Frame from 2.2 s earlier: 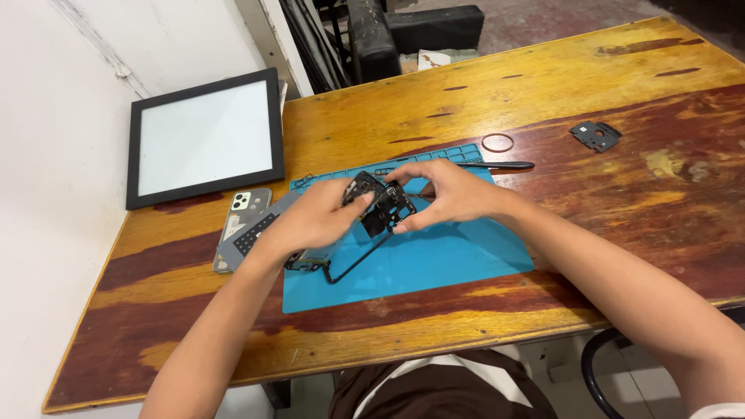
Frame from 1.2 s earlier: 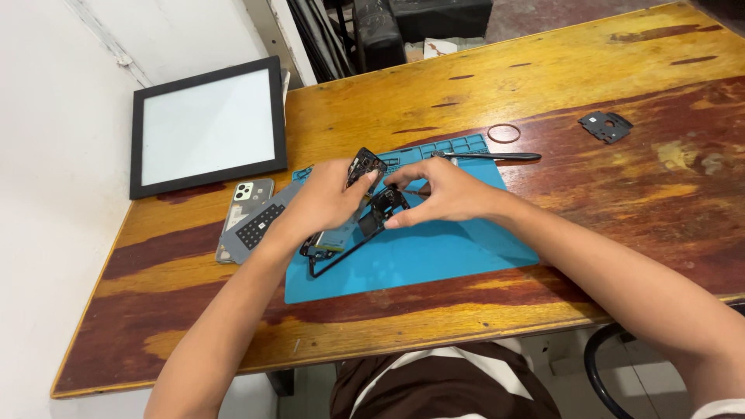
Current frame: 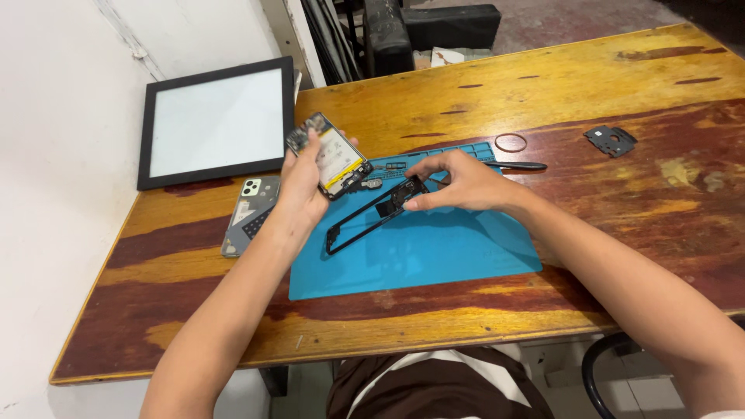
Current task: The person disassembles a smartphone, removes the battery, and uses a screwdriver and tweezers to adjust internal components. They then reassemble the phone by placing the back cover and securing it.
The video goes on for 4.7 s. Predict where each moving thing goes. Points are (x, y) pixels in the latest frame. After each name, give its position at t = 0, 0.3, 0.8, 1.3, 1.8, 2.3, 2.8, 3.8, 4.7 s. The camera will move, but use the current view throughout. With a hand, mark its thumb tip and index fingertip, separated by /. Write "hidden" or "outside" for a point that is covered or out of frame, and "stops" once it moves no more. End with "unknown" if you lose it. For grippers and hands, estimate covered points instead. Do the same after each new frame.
smartphone body with screen and exposed battery: (329, 156) (353, 158) (355, 143) (352, 197) (360, 198) (363, 197) (365, 197) (372, 205) (379, 219)
black plastic phone midframe: (376, 214) (376, 215) (376, 210) (376, 221) (376, 226) (370, 225) (370, 222) (372, 223) (377, 239)
left hand: (321, 133)/(327, 131) (357, 160)/(350, 136) (361, 147)/(359, 127) (354, 205)/(374, 165) (357, 207)/(379, 166) (359, 209)/(383, 170) (356, 212)/(385, 180) (356, 220)/(389, 202) (372, 236)/(389, 207)
right hand: (412, 208)/(407, 179) (412, 210)/(408, 183) (414, 205)/(413, 178) (414, 219)/(409, 185) (415, 220)/(409, 189) (410, 225)/(411, 203) (409, 225)/(412, 205) (411, 230)/(409, 203) (429, 245)/(416, 198)

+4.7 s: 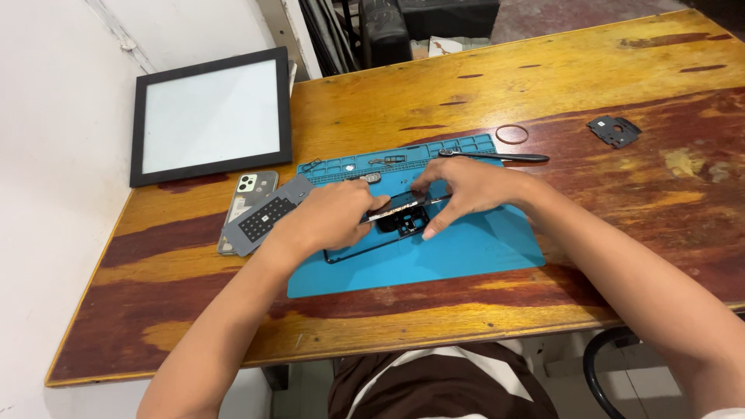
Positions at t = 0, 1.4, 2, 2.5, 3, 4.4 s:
black plastic phone midframe: (377, 233) (395, 233) stops
metal tweezers: (438, 199) (438, 199) (433, 178) (421, 206) (410, 220) (411, 192)
left hand: (372, 230)/(389, 201) (393, 238)/(377, 195) (380, 240)/(375, 194) (380, 238)/(376, 190) (382, 239)/(378, 188) (399, 247)/(377, 186)
right hand: (430, 239)/(416, 190) (450, 233)/(442, 197) (427, 180)/(417, 180) (427, 210)/(412, 202) (424, 228)/(408, 221) (408, 187)/(404, 191)

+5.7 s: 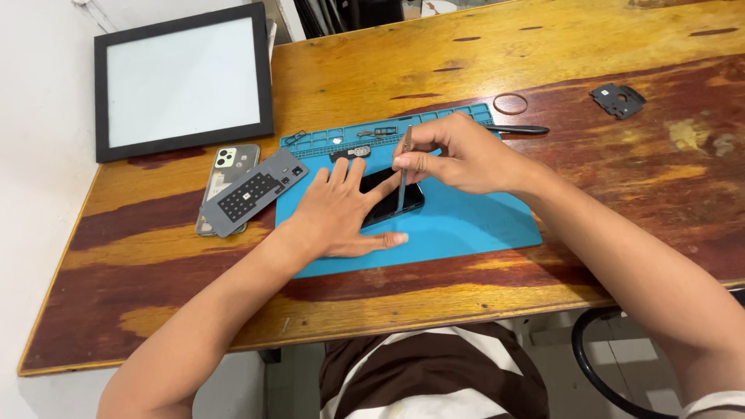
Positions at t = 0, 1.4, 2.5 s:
metal tweezers: (404, 170) (396, 176) (402, 188)
left hand: (401, 244)/(400, 175) (400, 248)/(413, 192) (402, 238)/(404, 201)
right hand: (399, 162)/(397, 168) (388, 177)/(392, 177) (399, 192)/(399, 190)

